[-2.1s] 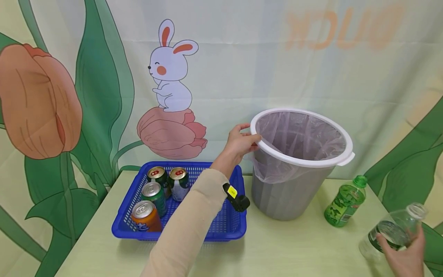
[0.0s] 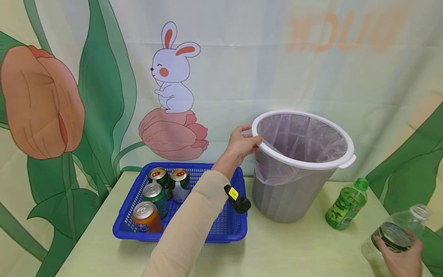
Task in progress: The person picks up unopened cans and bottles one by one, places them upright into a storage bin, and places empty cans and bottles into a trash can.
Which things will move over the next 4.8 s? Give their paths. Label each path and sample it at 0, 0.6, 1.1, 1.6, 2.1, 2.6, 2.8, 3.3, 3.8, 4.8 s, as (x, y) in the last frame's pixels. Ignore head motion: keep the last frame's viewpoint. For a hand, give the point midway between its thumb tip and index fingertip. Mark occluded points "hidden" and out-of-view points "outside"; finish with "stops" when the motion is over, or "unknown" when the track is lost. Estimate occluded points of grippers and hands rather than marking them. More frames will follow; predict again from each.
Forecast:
clear plastic bottle with dark green label: (392, 235) (393, 234) (394, 230) (395, 226) (399, 220) (403, 213) (404, 210) (405, 199) (407, 184) (394, 159)
right hand: (371, 224) (372, 222) (372, 216) (372, 211) (374, 208) (374, 203) (375, 201) (376, 192) (380, 179) (364, 158)

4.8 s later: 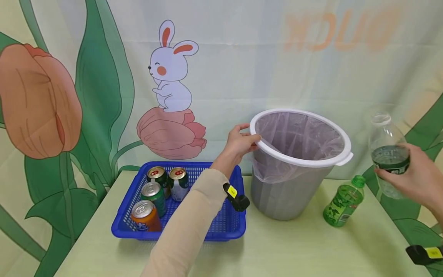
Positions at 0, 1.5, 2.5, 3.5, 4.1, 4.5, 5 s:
clear plastic bottle with dark green label: (390, 157) (381, 128) (362, 114) (329, 107) (318, 107) (310, 110) (305, 112)
right hand: (360, 156) (352, 130) (337, 120) (311, 114) (303, 115) (296, 117) (292, 119)

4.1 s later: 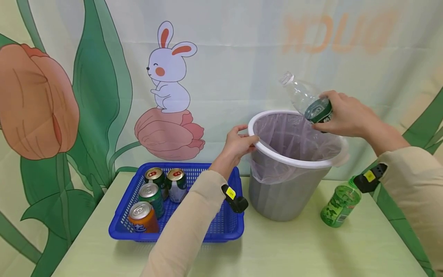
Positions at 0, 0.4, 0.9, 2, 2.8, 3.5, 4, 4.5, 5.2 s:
clear plastic bottle with dark green label: (316, 108) (307, 111) (303, 112) (284, 146) stops
right hand: (301, 115) (294, 118) (290, 119) (283, 119) (297, 121) (316, 127) (331, 133) (338, 141) (346, 156)

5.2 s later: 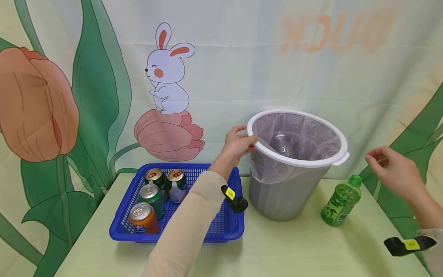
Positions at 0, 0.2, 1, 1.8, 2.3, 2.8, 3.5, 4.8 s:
right hand: (345, 155) (345, 159) (342, 172) (337, 182) (333, 187) (329, 189) (327, 192) (324, 194)

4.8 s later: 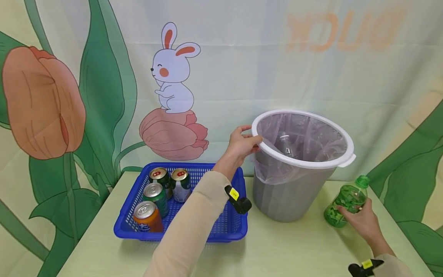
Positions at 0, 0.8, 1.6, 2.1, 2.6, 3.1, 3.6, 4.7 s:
green plastic tea bottle: (346, 203) (357, 194) (370, 185) (378, 173) (389, 162) (387, 157) (396, 142) (396, 111)
right hand: (329, 195) (339, 188) (350, 179) (357, 169) (366, 161) (365, 156) (373, 142) (372, 116)

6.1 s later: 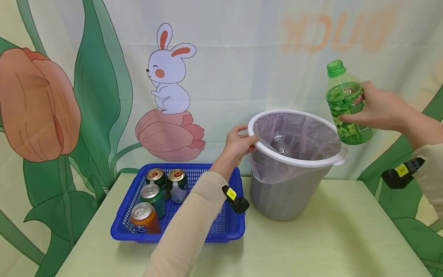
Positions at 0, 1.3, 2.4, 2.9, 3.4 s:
green plastic tea bottle: (348, 105) (318, 110) (308, 118) (285, 151) (285, 151)
right hand: (329, 110) (301, 114) (291, 117) (287, 115) (290, 121)

